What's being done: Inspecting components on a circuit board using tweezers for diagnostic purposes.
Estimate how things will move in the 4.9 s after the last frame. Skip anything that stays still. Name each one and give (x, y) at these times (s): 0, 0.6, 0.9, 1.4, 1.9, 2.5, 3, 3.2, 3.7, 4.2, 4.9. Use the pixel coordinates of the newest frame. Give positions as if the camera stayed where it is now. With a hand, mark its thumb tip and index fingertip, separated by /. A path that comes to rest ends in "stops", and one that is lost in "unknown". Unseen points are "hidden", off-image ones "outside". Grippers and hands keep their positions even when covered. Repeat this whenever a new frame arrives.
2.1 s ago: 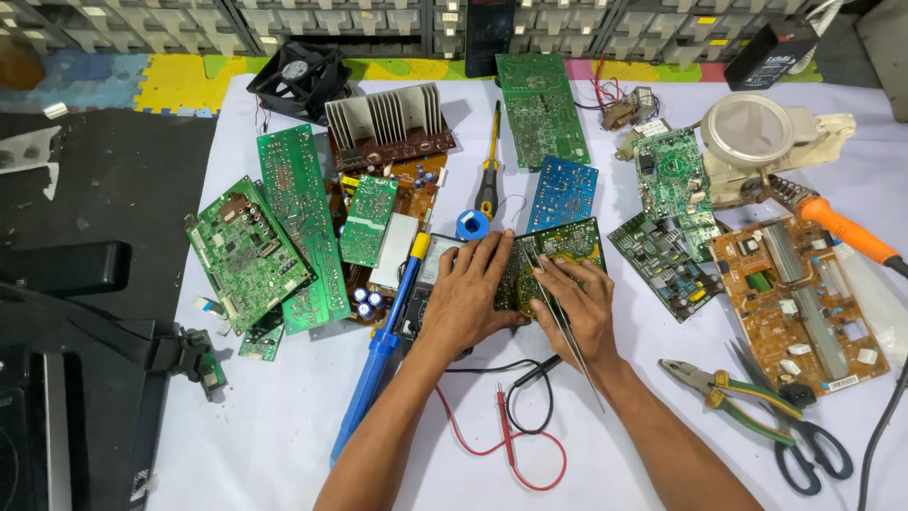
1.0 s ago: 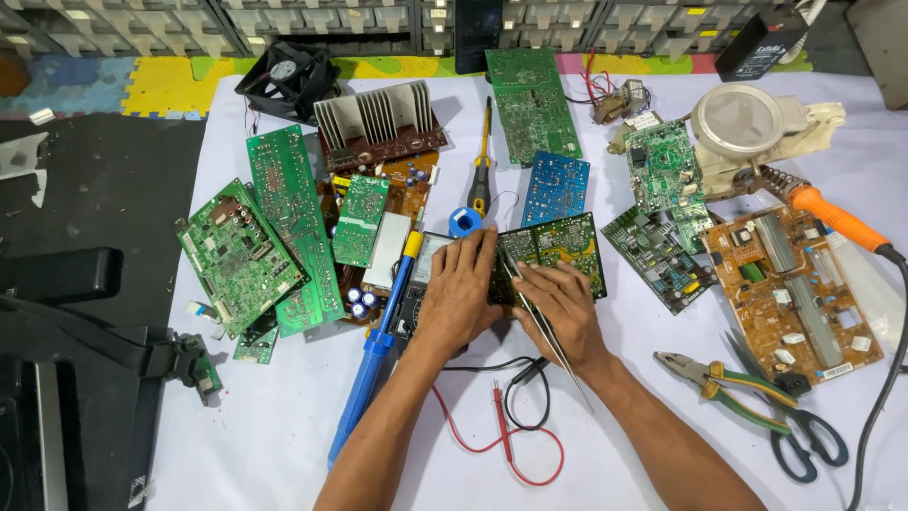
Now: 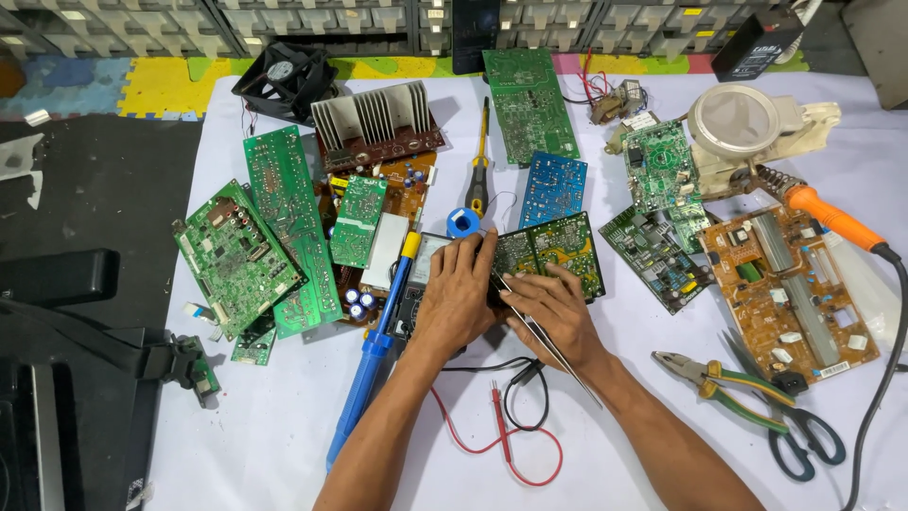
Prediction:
right hand: (507, 316)/(499, 294) (511, 309)/(506, 284) (514, 304)/(510, 278) (509, 309)/(506, 284) (505, 318)/(497, 295) (512, 313)/(506, 291) (509, 310)/(506, 281) (515, 307)/(513, 280) (507, 313)/(503, 286) stops

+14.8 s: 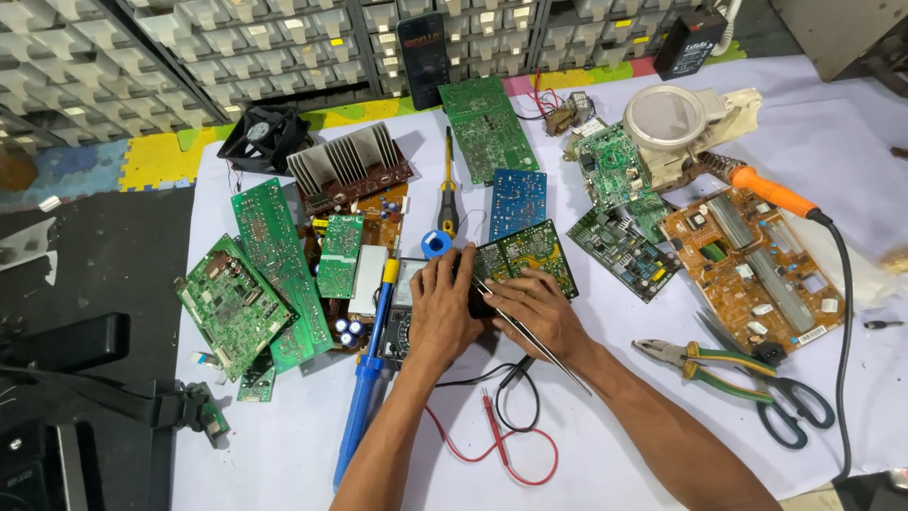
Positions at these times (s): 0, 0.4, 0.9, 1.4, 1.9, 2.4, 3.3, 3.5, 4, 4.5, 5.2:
left hand: (476, 319)/(470, 246) (476, 318)/(471, 244) (492, 325)/(476, 245) (493, 325)/(466, 247) (496, 326)/(466, 250) (496, 326)/(465, 246) (495, 324)/(468, 247) (495, 323)/(468, 248) (499, 325)/(468, 248) (495, 321)/(468, 247) (490, 321)/(468, 248)

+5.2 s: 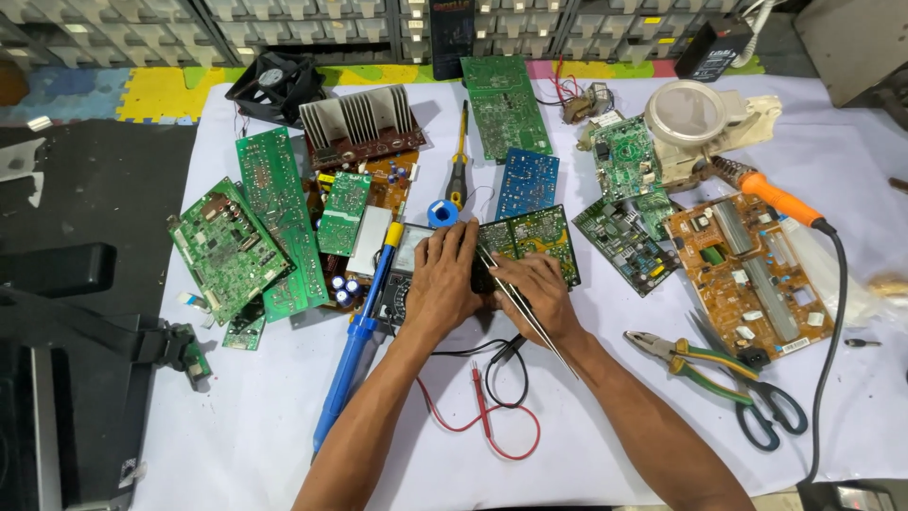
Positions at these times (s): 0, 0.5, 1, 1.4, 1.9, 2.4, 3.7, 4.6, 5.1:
left hand: (486, 298)/(474, 222) (467, 295)/(475, 218) (489, 302)/(476, 221) (498, 305)/(477, 220) (500, 306)/(476, 221) (487, 301)/(477, 220) (491, 303)/(475, 220) stops

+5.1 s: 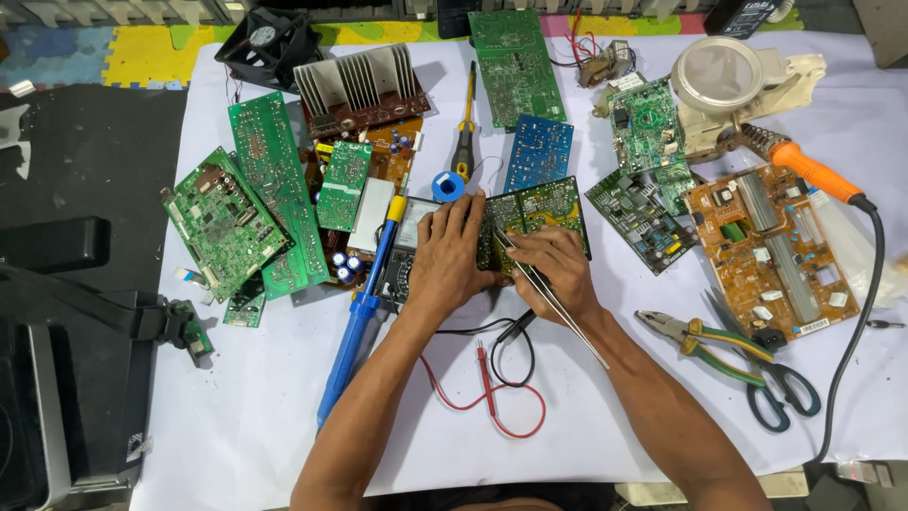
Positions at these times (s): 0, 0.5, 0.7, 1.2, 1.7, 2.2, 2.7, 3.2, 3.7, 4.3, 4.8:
left hand: (503, 283)/(481, 194) (503, 282)/(482, 194) (506, 283)/(484, 194) (502, 282)/(483, 195) (501, 287)/(491, 199) (498, 282)/(492, 201) (504, 281)/(491, 201) (510, 287)/(504, 202) (585, 349)/(574, 273) (469, 290)/(467, 247) (562, 326)/(556, 270)
right hand: (512, 267)/(506, 255) (514, 256)/(507, 241) (520, 248)/(512, 232) (510, 255)/(506, 239) (506, 256)/(503, 235) (499, 262)/(495, 244) (497, 266)/(494, 246) (504, 255)/(500, 241) (498, 262)/(495, 243) stops

